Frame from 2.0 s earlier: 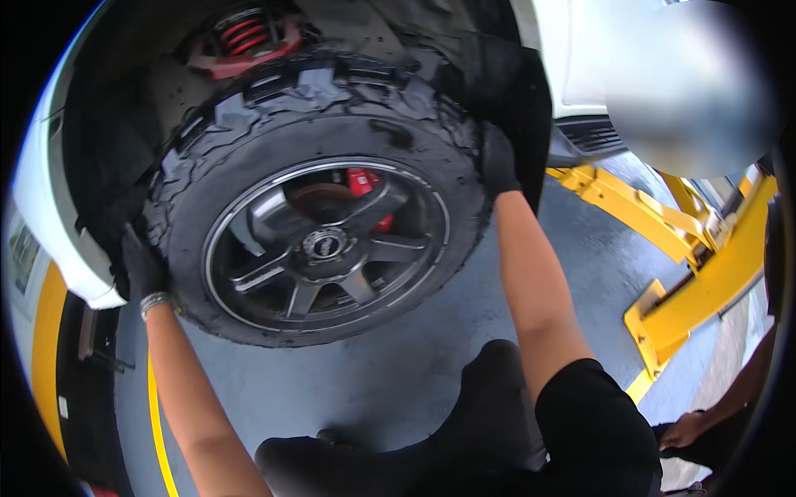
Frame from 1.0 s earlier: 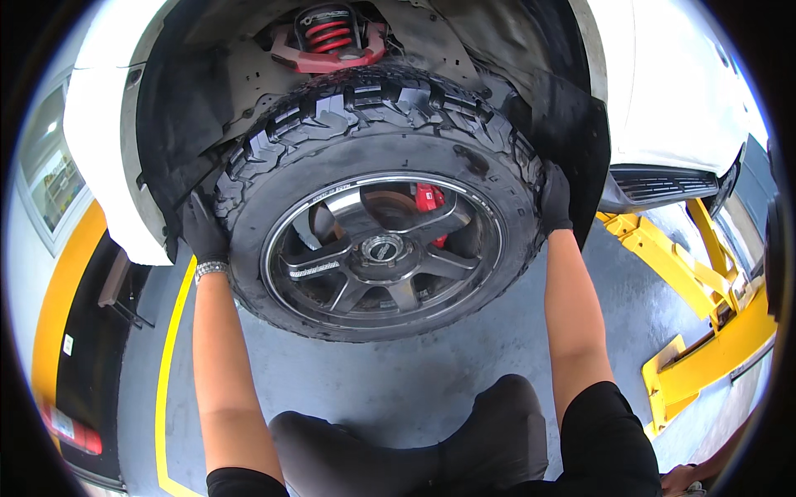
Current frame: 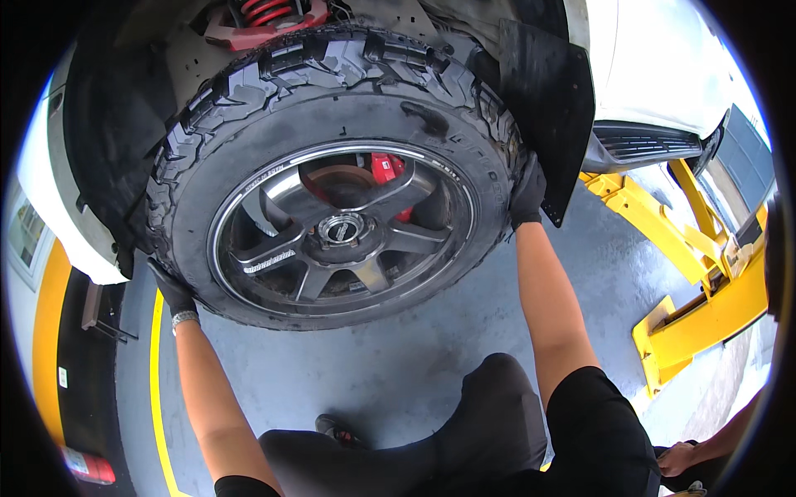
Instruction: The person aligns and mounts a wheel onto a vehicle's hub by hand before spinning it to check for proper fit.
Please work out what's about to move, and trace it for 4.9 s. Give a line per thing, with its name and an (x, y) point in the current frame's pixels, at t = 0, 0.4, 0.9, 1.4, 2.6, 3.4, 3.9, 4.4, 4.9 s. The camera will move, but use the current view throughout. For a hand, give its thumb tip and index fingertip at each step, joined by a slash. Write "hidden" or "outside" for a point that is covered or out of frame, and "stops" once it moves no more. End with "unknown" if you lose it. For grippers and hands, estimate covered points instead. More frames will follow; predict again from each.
left hand: (154, 259)/(154, 252) (166, 263)/(150, 257) (168, 266)/(151, 255) (167, 266)/(150, 257) (162, 267)/(156, 257) (165, 266)/(155, 258) (164, 268)/(152, 260) stops

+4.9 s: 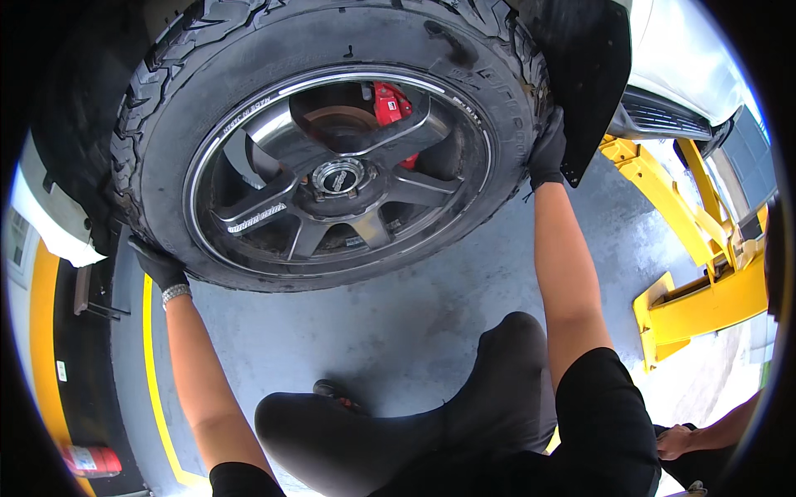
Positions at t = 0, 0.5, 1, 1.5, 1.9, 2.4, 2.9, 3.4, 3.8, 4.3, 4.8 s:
left hand: (135, 239)/(139, 226) (146, 246)/(140, 238) (141, 249)/(144, 237) (144, 251)/(151, 232) (146, 250)/(150, 235) (144, 250)/(148, 232) (144, 249)/(146, 235) (143, 248)/(146, 234) (144, 246)/(148, 231) (143, 248)/(150, 233) (169, 246)/(154, 240)
right hand: (552, 118)/(554, 104) (557, 119)/(556, 108) (539, 139)/(550, 127) (540, 141)/(551, 125) (543, 140)/(552, 126) (543, 138)/(552, 124) (544, 137)/(553, 125) (545, 136)/(554, 123) (546, 137)/(553, 123) (541, 136)/(542, 128) (544, 140)/(550, 128)

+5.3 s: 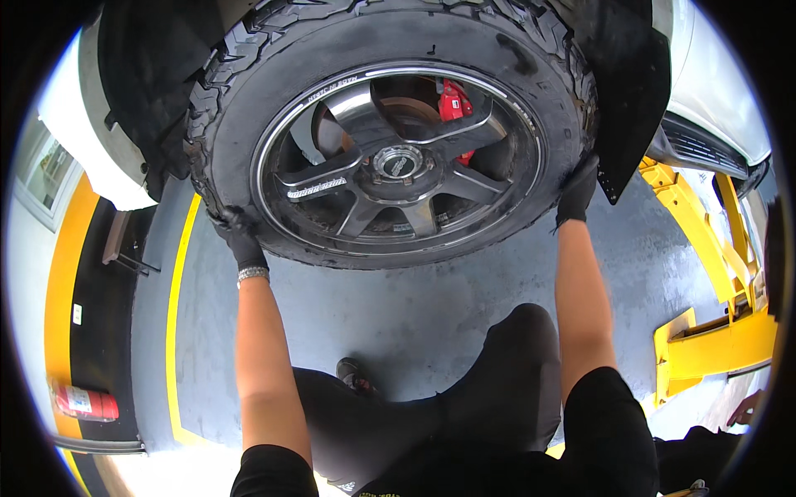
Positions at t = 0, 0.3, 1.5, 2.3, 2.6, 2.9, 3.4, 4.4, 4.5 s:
left hand: (230, 208)/(209, 208) (208, 229)/(205, 220) (256, 224)/(245, 217) (245, 232)/(234, 222) (253, 223)/(238, 221) (222, 230)/(229, 221) (226, 209)/(224, 202) stops
right hand: (592, 157)/(587, 148) (581, 162)/(590, 153) (606, 188)/(596, 172) (599, 182)/(582, 167) (593, 179)/(580, 163) (589, 163)/(582, 152) stops

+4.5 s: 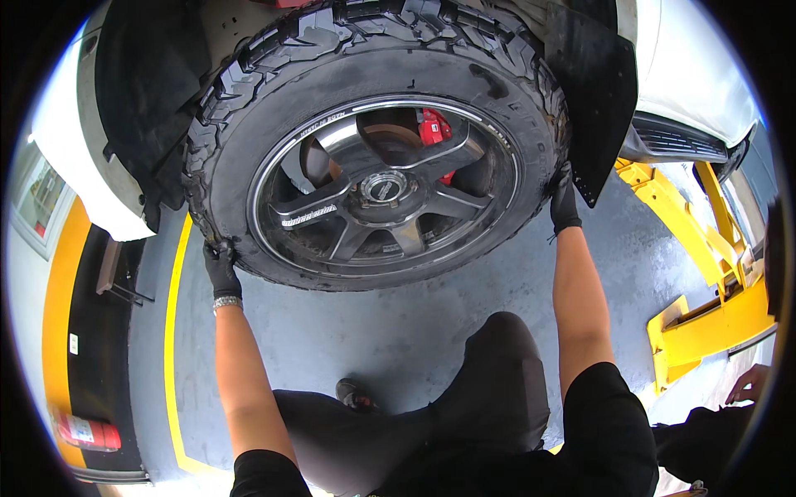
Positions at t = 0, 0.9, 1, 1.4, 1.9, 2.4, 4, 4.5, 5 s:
right hand: (569, 170)/(559, 159) (567, 170)/(556, 160) (567, 169)/(555, 159) (564, 167)/(554, 157) (567, 168)/(551, 157) (566, 167)/(553, 157) (551, 157)/(545, 153) (549, 157)/(546, 150) (546, 164)/(551, 156)

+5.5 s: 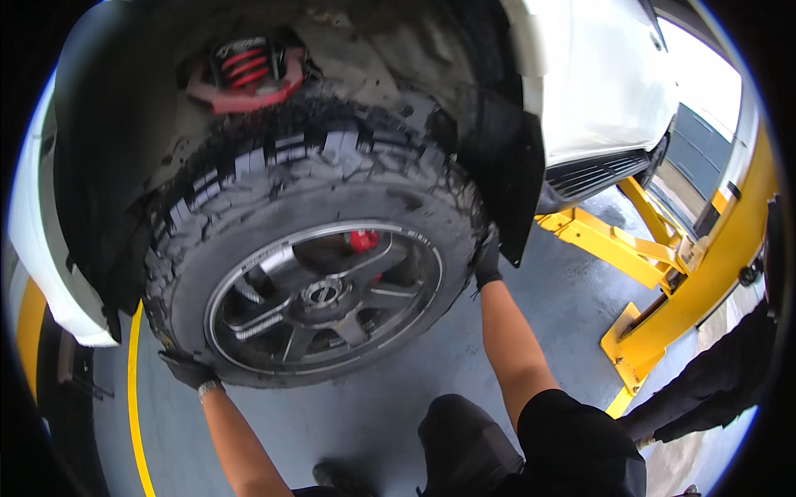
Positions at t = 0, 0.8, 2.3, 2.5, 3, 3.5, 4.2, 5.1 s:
left hand: (165, 353)/(166, 344) (162, 349)/(160, 336) (189, 355)/(176, 347) stops
right hand: (490, 226)/(482, 225) (484, 231)/(486, 221) (478, 253)/(482, 244) (479, 253)/(477, 246) (473, 253)/(480, 248) (473, 252)/(479, 248) (475, 254)/(479, 248) (482, 251)/(478, 247)

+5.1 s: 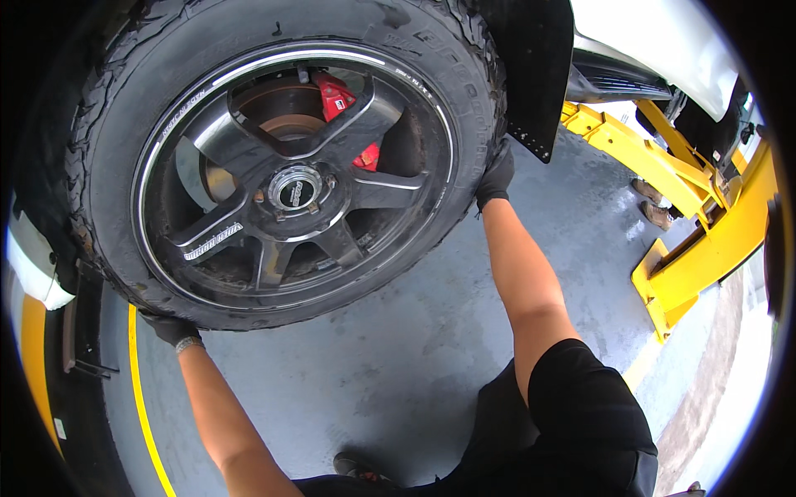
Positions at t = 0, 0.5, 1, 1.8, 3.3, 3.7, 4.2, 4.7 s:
off-road tire on dark six-spoke wheel: (295, 186) (288, 191) (294, 183) (303, 180) stops
left hand: (151, 301)/(143, 293) (151, 308)/(149, 300) (143, 310)/(143, 302) (245, 356)/(249, 371) (233, 345)/(237, 356) (156, 317)/(165, 311) (132, 305)/(136, 286) (143, 298)/(129, 296)
right hand: (503, 142)/(496, 140) (490, 150)/(491, 145) (498, 145)/(484, 154) (478, 249)/(487, 251) (483, 238)/(493, 242) (511, 143)/(505, 138) (504, 116)/(514, 106) (513, 114)/(505, 102)

